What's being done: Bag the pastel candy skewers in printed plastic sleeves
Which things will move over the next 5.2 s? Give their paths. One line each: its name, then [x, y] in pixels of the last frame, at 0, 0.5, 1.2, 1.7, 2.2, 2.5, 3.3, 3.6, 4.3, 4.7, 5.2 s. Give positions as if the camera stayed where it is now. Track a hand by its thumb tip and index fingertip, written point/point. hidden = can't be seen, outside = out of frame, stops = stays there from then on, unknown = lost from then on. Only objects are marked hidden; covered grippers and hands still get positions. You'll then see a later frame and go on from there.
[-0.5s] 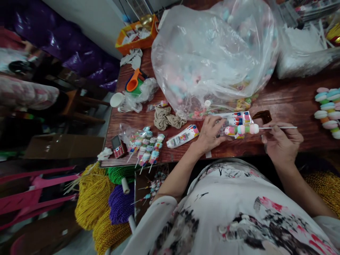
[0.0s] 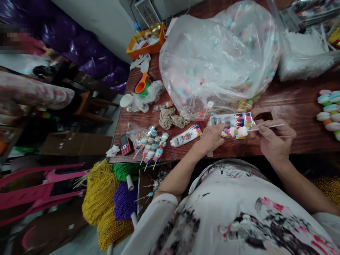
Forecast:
pastel candy skewer with pink tip: [235, 132] [233, 134] [239, 141] [235, 144] [238, 146] [229, 157] [236, 150] [235, 150] [238, 153] [230, 146] [233, 150]
printed plastic sleeve: [224, 132] [225, 134] [233, 147] [232, 149] [235, 153] [228, 160] [234, 152] [234, 151] [238, 153] [230, 146] [233, 151]
left hand: [222, 136]/[226, 132] [230, 141]/[227, 135] [245, 164]/[233, 152] [248, 164]/[236, 154] [252, 168]/[241, 157] [249, 159]/[243, 148] [249, 162]/[239, 152] [249, 160]/[240, 150] [242, 143]/[243, 143] [233, 132]/[232, 134] [234, 139]/[237, 142]
right hand: [260, 127]/[263, 127] [257, 126]/[261, 128] [258, 115]/[261, 114] [241, 129]/[246, 130] [245, 129]/[248, 129] [235, 137]/[241, 139] [246, 135]/[249, 137] [243, 137]/[247, 140] [243, 134]/[248, 120] [241, 137]/[240, 124] [236, 138]/[236, 138]

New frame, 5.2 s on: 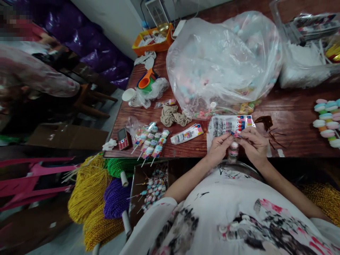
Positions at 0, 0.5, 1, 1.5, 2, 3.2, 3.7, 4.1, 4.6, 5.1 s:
pastel candy skewer with pink tip: [234, 149] [229, 154] [225, 156] [224, 162] hidden [232, 151] [231, 149] [226, 161] [224, 168] [238, 145]
printed plastic sleeve: [234, 150] [228, 157] [224, 158] [222, 163] hidden [232, 151] [231, 149] [225, 161] [223, 168] [238, 145]
gold twist tie: hidden hidden hidden hidden hidden [233, 139] [232, 140] [236, 152] [239, 173] hidden
left hand: [236, 138]/[237, 142] [237, 139]/[235, 146] [237, 154]/[231, 159] [236, 154]/[233, 157] [236, 153]/[236, 155] [238, 144]/[238, 148] [237, 143]/[237, 146] [241, 160]/[238, 161] [236, 176]/[236, 174] [241, 148]/[232, 149]
right hand: [238, 138]/[237, 137] [243, 138]/[240, 134] [240, 146]/[241, 152] [243, 153]/[235, 154] [251, 148]/[247, 148] [241, 143]/[235, 141] [240, 147]/[241, 145] [244, 159]/[242, 162] [241, 171]/[240, 174] [241, 137]/[240, 142]

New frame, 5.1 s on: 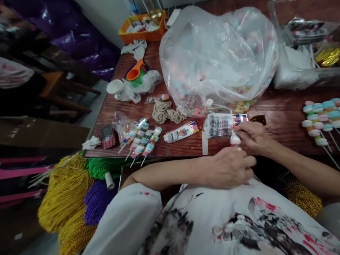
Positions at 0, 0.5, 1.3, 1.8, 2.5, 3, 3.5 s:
pastel candy skewer with pink tip: [235, 144] [236, 123] [223, 140] hidden hidden hidden hidden
printed plastic sleeve: [235, 144] [236, 123] [223, 140] hidden hidden hidden hidden
left hand: [238, 147]/[228, 147] [228, 130]/[238, 135] [223, 142]/[230, 139] [153, 190]/[153, 185] [225, 136]/[227, 133] [228, 132]/[233, 125] [224, 132]/[225, 132]
right hand: [239, 135]/[237, 140] [236, 137]/[231, 138] [229, 142]/[233, 146] [227, 152]/[226, 152] [285, 153]/[282, 152] [247, 130]/[241, 123] [253, 120]/[248, 116]

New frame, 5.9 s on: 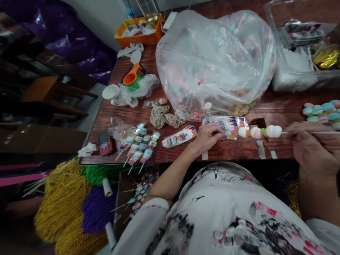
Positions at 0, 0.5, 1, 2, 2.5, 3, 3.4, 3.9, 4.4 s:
pastel candy skewer with white ends: [260, 132] [258, 140] [252, 146] [237, 153] [237, 151] [233, 152] [233, 156] [229, 140] [228, 152]
printed plastic sleeve: [223, 132] [232, 140] [237, 149] [236, 155] [234, 152] [233, 152] [234, 156] [229, 141] [228, 154]
left hand: [223, 134]/[222, 136] [233, 142]/[231, 142] [246, 165]/[246, 151] [252, 170]/[250, 133] [247, 165]/[238, 156] [245, 160]/[237, 154] [243, 149]/[242, 152] [235, 135]/[232, 136] [232, 143]/[233, 146]
right hand: [297, 133]/[294, 131] [295, 141]/[291, 138] [287, 144]/[281, 142] [244, 148]/[245, 156] [259, 138]/[260, 139] [242, 147]/[242, 150] [247, 136]/[243, 140] [245, 136]/[245, 125] [234, 142]/[233, 143]

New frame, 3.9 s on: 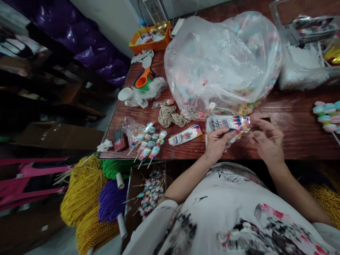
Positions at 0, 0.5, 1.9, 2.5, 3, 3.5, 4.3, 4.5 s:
pastel candy skewer with white ends: [232, 138] [230, 149] [220, 160] [230, 149] [226, 148] [230, 148] stops
printed plastic sleeve: [232, 138] [230, 151] [219, 161] [230, 149] [226, 148] [230, 148] stops
gold twist tie: hidden hidden hidden [270, 138] [270, 137] [235, 138] stops
left hand: [237, 133]/[235, 134] [234, 141]/[236, 144] [235, 159]/[229, 164] [243, 145]/[237, 152] [236, 143]/[234, 147] [237, 144]/[237, 149] [236, 145]/[230, 153] [237, 144]/[232, 151]
right hand: [247, 133]/[248, 123] [236, 139]/[236, 140] [237, 152]/[233, 155] [272, 145]/[271, 145] [275, 142]/[274, 142] [239, 144]/[233, 140] [239, 147]/[235, 136] [241, 147]/[246, 130]

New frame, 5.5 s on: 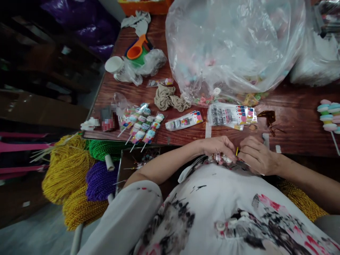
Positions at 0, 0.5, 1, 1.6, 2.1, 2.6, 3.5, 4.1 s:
pastel candy skewer with white ends: [223, 159] [222, 162] [221, 147] [226, 112] [230, 122] [222, 134] hidden hidden
printed plastic sleeve: [222, 159] [221, 162] [219, 147] [225, 111] [230, 122] [222, 134] hidden hidden
gold twist tie: [237, 152] [239, 164] [237, 158] [236, 126] hidden hidden hidden hidden
left hand: [239, 162]/[236, 162] [238, 166]/[235, 168] [226, 153]/[221, 152] [232, 127]/[233, 132] [237, 131]/[238, 111] [228, 140]/[232, 134] [201, 138]/[201, 138] [225, 123]/[226, 124]
right hand: [243, 159]/[238, 162] [245, 165]/[237, 165] [241, 156]/[237, 159] [243, 124]/[241, 129] [245, 128]/[240, 127] [233, 136]/[232, 138] [235, 154]/[228, 153] [300, 147]/[295, 142]

